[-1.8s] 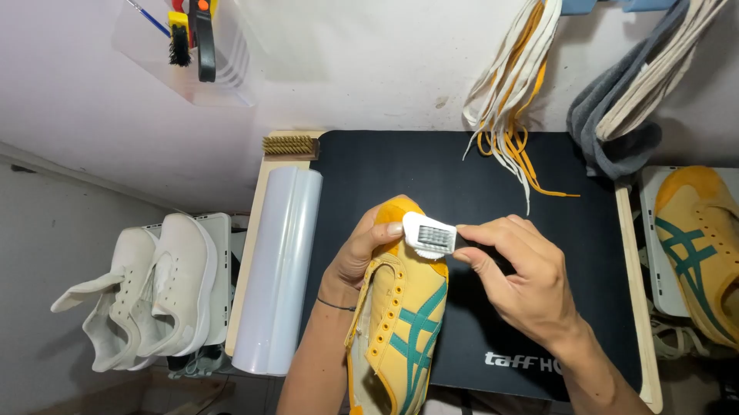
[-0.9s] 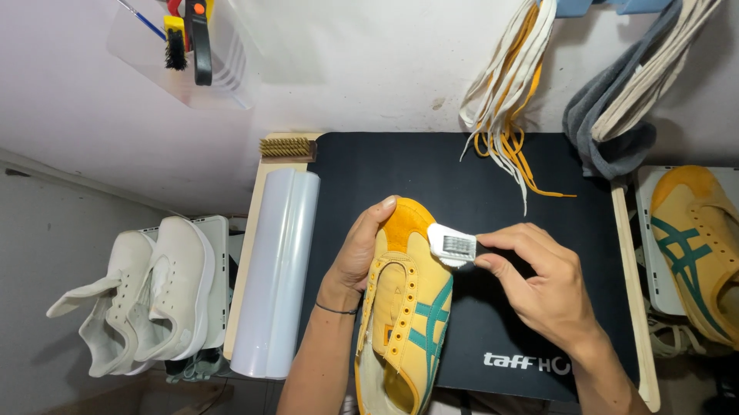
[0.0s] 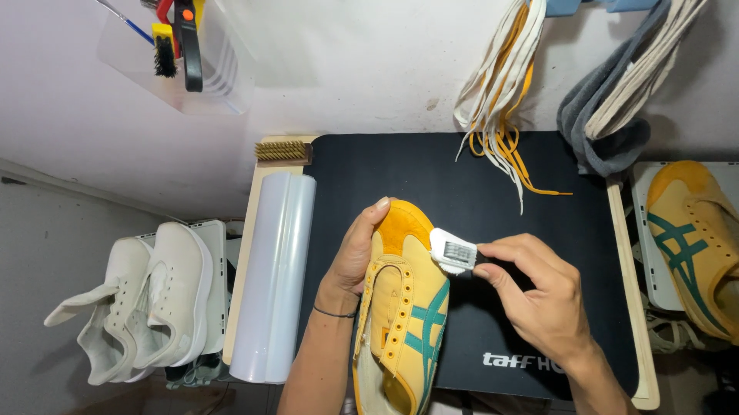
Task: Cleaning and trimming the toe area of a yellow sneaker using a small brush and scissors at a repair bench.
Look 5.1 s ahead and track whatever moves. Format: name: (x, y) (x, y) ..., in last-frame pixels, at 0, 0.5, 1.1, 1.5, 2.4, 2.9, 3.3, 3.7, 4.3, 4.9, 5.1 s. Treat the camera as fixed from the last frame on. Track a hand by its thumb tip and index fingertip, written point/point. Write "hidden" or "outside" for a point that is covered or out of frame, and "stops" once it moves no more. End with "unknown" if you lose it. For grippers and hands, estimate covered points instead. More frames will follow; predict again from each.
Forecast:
white brush with black handle: (460, 252) (435, 225) (484, 252) (457, 269) (448, 222) (442, 205) (441, 226) (462, 236) (453, 260) (476, 240) (443, 265)
right hand: (478, 268)/(481, 252) (455, 233)/(452, 223) (495, 264)/(497, 251) (469, 275)/(470, 261) (466, 240)/(468, 228) (461, 221)/(464, 211) (459, 243)/(459, 232) (471, 258)/(476, 249) (461, 281)/(464, 268) (481, 266)/(487, 255) (454, 288)/(459, 272)

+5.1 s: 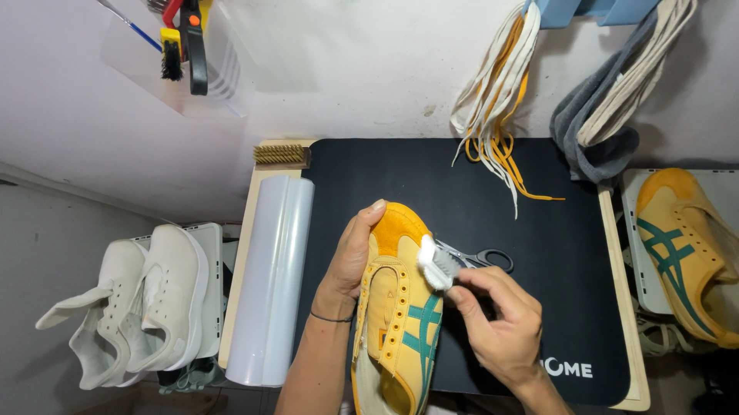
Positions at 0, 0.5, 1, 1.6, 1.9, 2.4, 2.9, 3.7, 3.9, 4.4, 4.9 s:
yellow sneaker with green stripes: (400, 312) (401, 314) (403, 315) (405, 313) (401, 312) (397, 313) (400, 315) (402, 312) (402, 308) (409, 300) (409, 301)
white brush with black handle: (441, 267) (459, 237) (431, 234) (452, 233) (451, 259) (454, 273) (457, 251) (485, 214) (491, 221) stops
left hand: (383, 203)/(400, 226) (387, 203)/(408, 227) (390, 204)/(404, 228) (390, 203)/(407, 229) (387, 202)/(405, 229) (383, 203)/(402, 226) (387, 203)/(405, 227) (390, 202)/(409, 218) (387, 197)/(402, 214) (364, 188)/(393, 208) (365, 188)/(395, 208)
right hand: (452, 290)/(456, 274) (466, 264)/(469, 254) (446, 255)/(451, 245) (458, 261)/(464, 251) (460, 282)/(468, 272) (456, 298)/(467, 285) (464, 275)/(475, 265) (494, 233)/(503, 226) (501, 238)/(511, 232) (493, 280)/(503, 263) (483, 288)/(497, 262)

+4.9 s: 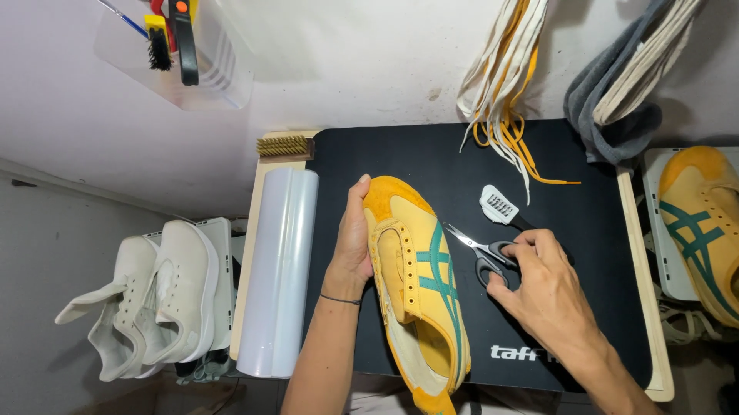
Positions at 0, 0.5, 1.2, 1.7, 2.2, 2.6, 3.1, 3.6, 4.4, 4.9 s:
small dark-handled scissors: (483, 252) (473, 237) stops
left hand: (366, 177)/(399, 196) (411, 197)/(399, 197) (407, 202)/(399, 198) (407, 203)/(402, 199) (407, 202)/(402, 196) (409, 204)/(401, 198) (414, 208)/(409, 200) (418, 206)/(409, 200) stops
right hand: (493, 277)/(507, 249) (465, 272)/(483, 253) (468, 263)/(483, 251) (469, 265)/(483, 255) (467, 263)/(481, 255) (467, 264)/(485, 252) stops

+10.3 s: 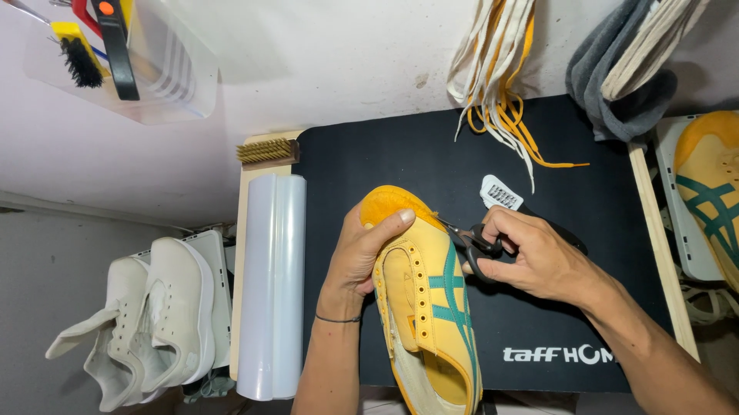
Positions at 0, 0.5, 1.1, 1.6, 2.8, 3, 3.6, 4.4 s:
yellow sneaker with green stripes: (424, 302) (426, 301) (426, 302) (427, 303) (412, 308) stops
white brush with black handle: (507, 198) (507, 198) (507, 198) (507, 198) (507, 198) (516, 188) (442, 216) (446, 199)
small dark-handled scissors: (468, 240) (466, 236) (468, 234) (467, 235) (480, 249) stops
left hand: (419, 215)/(407, 204) (422, 213)/(408, 202) (423, 214)/(408, 203) (425, 213)/(411, 205) (384, 218)/(395, 208) (385, 217)/(398, 207) (386, 218)/(404, 208) (401, 218)/(397, 213)
right hand: (474, 263)/(497, 250) (468, 264)/(494, 249) (471, 263)/(496, 248) (471, 258)/(496, 247) (517, 223)/(541, 186) (528, 207)/(540, 204) (469, 244)/(462, 220) (470, 219)/(465, 199)

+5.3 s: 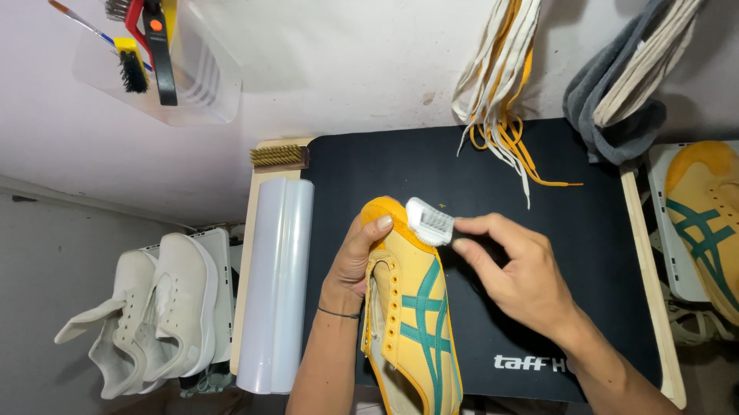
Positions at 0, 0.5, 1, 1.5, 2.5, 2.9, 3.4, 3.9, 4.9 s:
yellow sneaker with green stripes: (411, 310) (409, 312) (401, 311) (397, 311) (394, 311) (398, 311) (402, 312) (406, 311) (398, 313)
white brush with black handle: (436, 225) (443, 207) (435, 203) (435, 228) (428, 243) (443, 219) (440, 214) (443, 207) (445, 241)
left hand: (398, 219)/(396, 218) (395, 221)/(399, 213) (385, 220)/(397, 212) (377, 216)/(393, 218) (376, 217)/(391, 216) (380, 216)/(397, 219) (392, 215)/(391, 222) (398, 213)/(395, 221) (379, 217)/(395, 223)
right hand: (459, 242)/(453, 224) (419, 264)/(442, 227) (449, 223)/(440, 220) (454, 247)/(445, 227) (457, 263)/(453, 247) (469, 241)/(467, 230) (465, 234)/(465, 221) (467, 224)/(469, 211) (467, 267)/(470, 252)

